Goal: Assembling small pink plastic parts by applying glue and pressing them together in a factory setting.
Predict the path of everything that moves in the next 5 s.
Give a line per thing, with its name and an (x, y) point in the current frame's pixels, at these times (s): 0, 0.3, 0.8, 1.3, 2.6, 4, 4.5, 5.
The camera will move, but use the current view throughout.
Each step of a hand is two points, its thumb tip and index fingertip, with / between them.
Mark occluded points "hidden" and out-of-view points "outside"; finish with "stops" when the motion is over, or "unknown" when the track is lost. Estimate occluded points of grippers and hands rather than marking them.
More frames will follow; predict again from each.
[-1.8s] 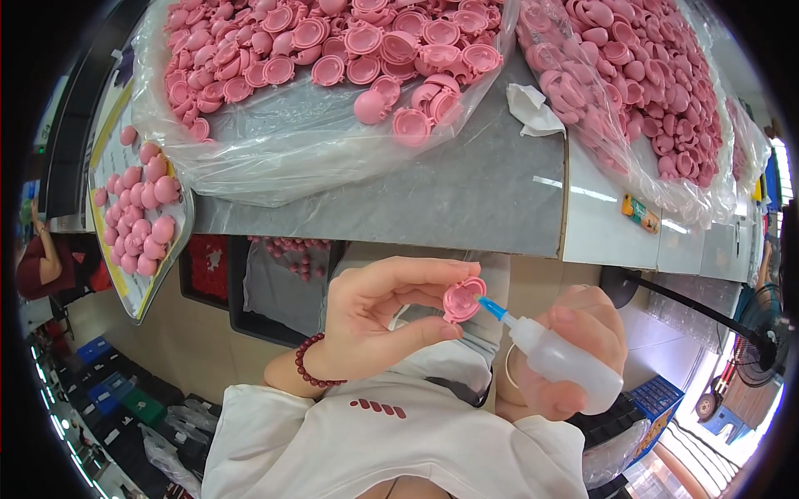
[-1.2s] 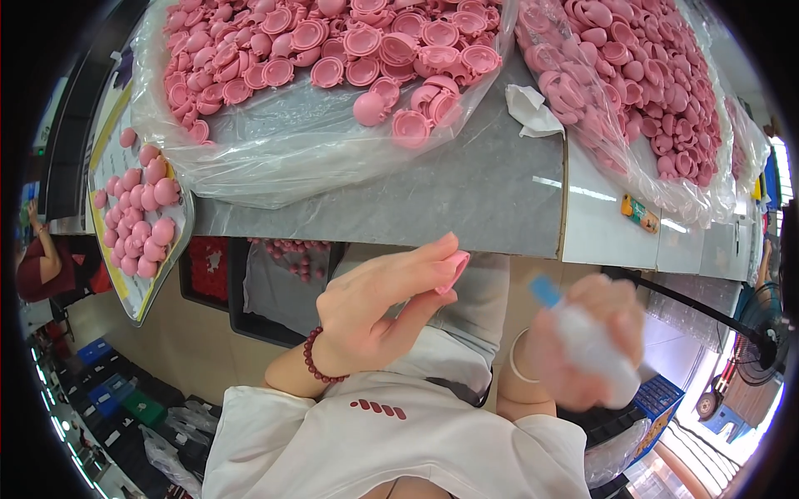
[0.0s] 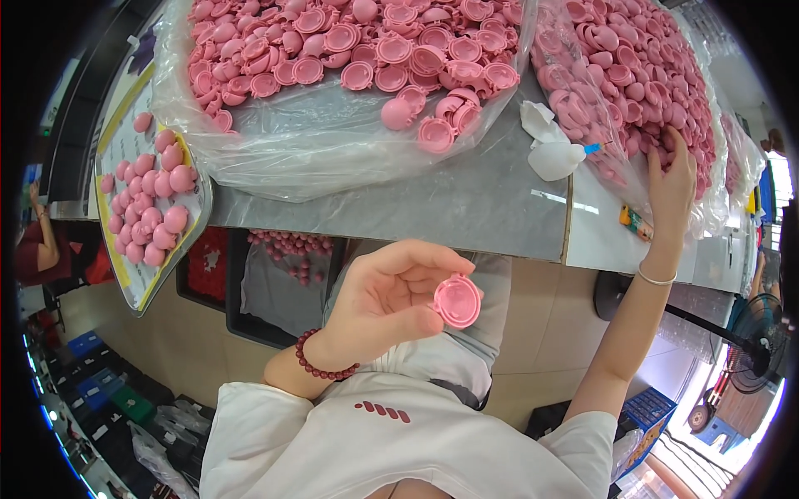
pink rimmed half-shell: (457, 302) (455, 303) (454, 298) (455, 288) (463, 287) (440, 279) (401, 274) (236, 199)
pink domed cap: hidden (674, 145) (677, 160) (561, 212) (471, 289) (446, 283) (407, 276) (241, 198)
left hand: (444, 330)/(451, 264) (432, 317)/(462, 266) (432, 316)/(454, 256) (434, 311)/(451, 247) (468, 326)/(471, 256) (430, 312)/(448, 251) (392, 314)/(408, 240) (250, 215)/(222, 182)
right hand: (659, 145)/(675, 128) (669, 145)/(676, 142) (667, 164)/(671, 164) (576, 218)/(584, 199) (510, 307)/(547, 294) unknown

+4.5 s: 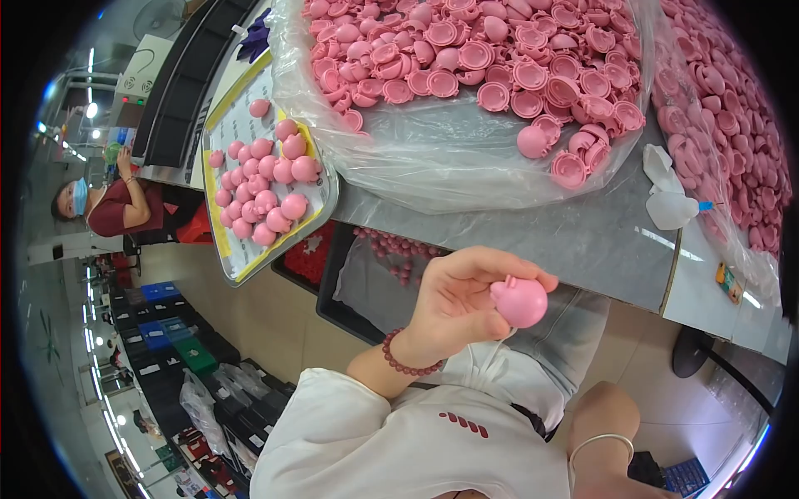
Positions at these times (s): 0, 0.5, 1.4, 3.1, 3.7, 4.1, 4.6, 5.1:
glue bottle with blue nozzle: (673, 210) (673, 210) (673, 210) (686, 363) (675, 379) (674, 377) (701, 270) (673, 212)
pink rimmed half-shell: (518, 301) (363, 205) hidden hidden hidden hidden hidden hidden
pink domed cap: (523, 303) (368, 205) hidden hidden hidden hidden hidden hidden
pink rimmed half-shell: hidden hidden hidden (587, 317) (586, 323) (583, 321) (582, 315) (560, 319)
left hand: (505, 337)/(527, 268) (376, 223)/(349, 187) (71, 375)/(39, 251) (576, 342)/(585, 278) (572, 355)/(581, 289) (566, 353)/(588, 296) (561, 336)/(575, 294) (534, 333)/(550, 280)

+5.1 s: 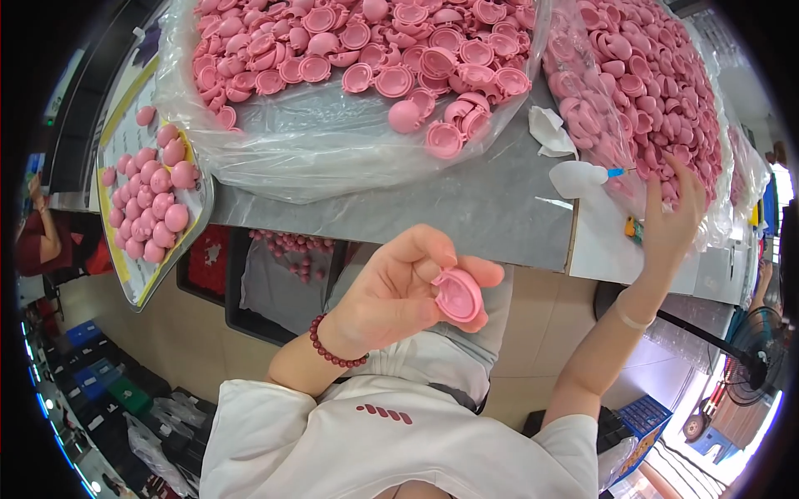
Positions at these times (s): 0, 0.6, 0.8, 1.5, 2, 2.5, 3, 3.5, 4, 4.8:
glue bottle with blue nozzle: (579, 178) (579, 178) (579, 178) (579, 178) (579, 178) (579, 178) (579, 178) (583, 169) (606, 207) (602, 216)
pink rimmed half-shell: (458, 296) (470, 301) (479, 302) (481, 299) (483, 289) (491, 299) (488, 285) (456, 307) (446, 287) hidden
pink domed cap: hidden hidden (685, 166) (610, 228) (603, 219) (509, 299) (490, 293) (461, 312) (447, 287) hidden
left hand: (432, 314)/(441, 256) (441, 324)/(459, 255) (454, 328)/(470, 259) (460, 304)/(486, 263) (471, 321)/(476, 250) (478, 320)/(494, 271) (492, 335)/(501, 261) (450, 339)/(471, 286) (426, 309)/(456, 267) (234, 121)/(221, 125)
right hand: (656, 175)/(671, 162) (655, 156)/(665, 143) (674, 168)/(682, 162) (615, 229)/(610, 232) (610, 231)/(620, 209) (498, 313)/(520, 278) (507, 314)/(528, 315) (592, 184)/(614, 163) (616, 209)/(616, 192) (608, 214)/(609, 190)

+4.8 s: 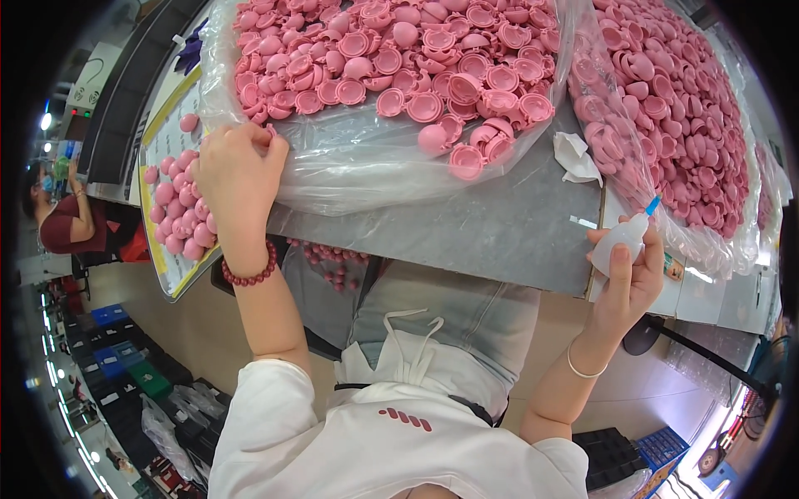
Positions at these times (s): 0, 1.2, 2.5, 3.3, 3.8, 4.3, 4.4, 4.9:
glue bottle with blue nozzle: (621, 243) (601, 380) (568, 377) (578, 190) stops
pink rimmed half-shell: (265, 137) (506, 310) (483, 296) (460, 295) (474, 303) (507, 315) stops
pink domed cap: hidden hidden hidden hidden (614, 251) (520, 317) stops
left hand: (275, 136)/(262, 140) (491, 345)/(497, 279) (472, 329)/(475, 280) (441, 333)/(446, 269) (454, 336)/(463, 274) (495, 338)/(508, 288) (492, 333)/(509, 287) (494, 341)/(511, 291)
right hand: (627, 241)/(631, 216) (582, 456)/(594, 339) (564, 446)/(561, 340) (683, 201)/(702, 182) (618, 264)/(627, 236) (522, 325)/(543, 290) (507, 329)/(532, 291) (506, 329)/(531, 293)

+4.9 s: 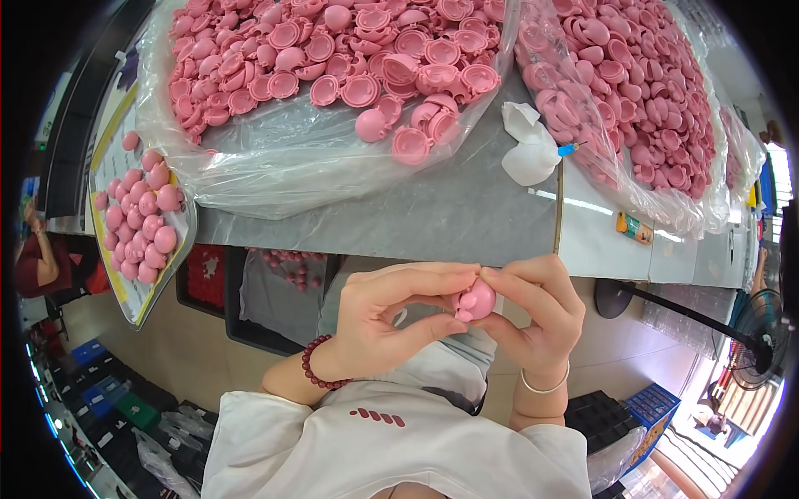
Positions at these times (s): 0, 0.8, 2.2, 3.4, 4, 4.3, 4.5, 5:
glue bottle with blue nozzle: (532, 161) (532, 161) (573, 213) (583, 302) (540, 371) (545, 361) (555, 364) (550, 369)
pink rimmed half-shell: (467, 299) (441, 329) hidden hidden hidden hidden hidden hidden
pink domed cap: (478, 298) (446, 332) hidden hidden hidden hidden hidden hidden
pink rimmed half-shell: hidden hidden (207, 162) (464, 295) (457, 299) (457, 303) (459, 303) (440, 294)
left hand: (458, 330)/(468, 276) (442, 364)/(446, 304) (220, 165)/(208, 149) (451, 335)/(451, 264) (445, 342)/(440, 273) (448, 346)/(443, 276) (448, 345)/(442, 276) (436, 333)/(422, 278)
right hand: (470, 315)/(491, 276) (533, 181)/(566, 157) (569, 214)/(565, 199) (576, 351)/(577, 262) (506, 429)/(526, 331) (521, 417)/(532, 316) (531, 422)/(545, 318) (532, 425)/(545, 321)

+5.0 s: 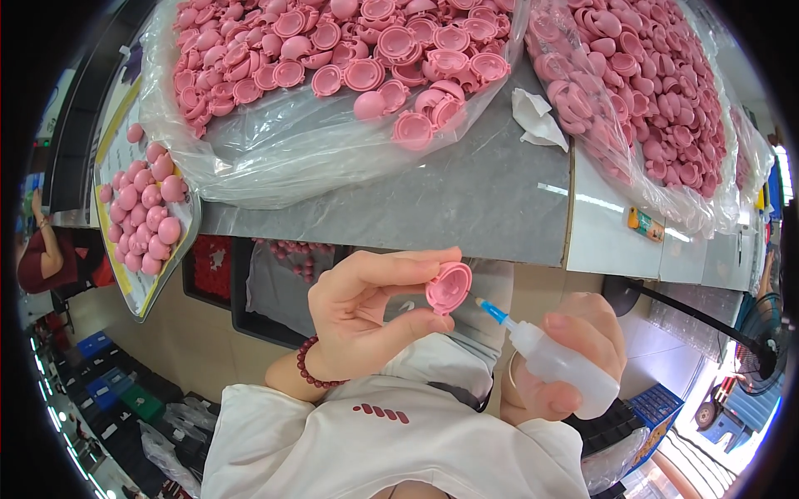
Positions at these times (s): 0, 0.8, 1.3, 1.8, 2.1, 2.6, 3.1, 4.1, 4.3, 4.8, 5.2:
glue bottle with blue nozzle: (563, 367) (572, 163) (572, 163) (572, 163) (572, 163) (572, 163) (572, 163) (624, 202) (624, 196) (621, 203) (619, 205)
pink rimmed half-shell: (449, 287) (425, 279) (432, 275) (442, 276) (447, 281) (482, 308) (479, 302) (424, 283) (426, 304) hidden hidden
pink domed cap: hidden hidden (659, 160) (595, 218) (596, 214) (497, 310) (483, 309) (425, 283) (427, 301) hidden hidden
left hand: (444, 327)/(431, 270) (414, 313)/(411, 235) (426, 312)/(412, 243) (436, 312)/(422, 237) (437, 317)/(430, 248) (472, 332)/(482, 282) (475, 342)/(485, 279) (374, 296)/(440, 269) (393, 323)/(448, 287) (161, 174)/(150, 159) (368, 120)/(371, 87)
right hand: (542, 425)/(557, 316) (611, 181)/(657, 158) (663, 168)/(667, 151) (600, 243)/(599, 202) (606, 232)/(605, 201) (485, 335)/(507, 285) (470, 322)/(502, 311) (624, 200)/(631, 174) (642, 215)/(633, 181) (638, 214)/(628, 181) (632, 216)/(630, 183)

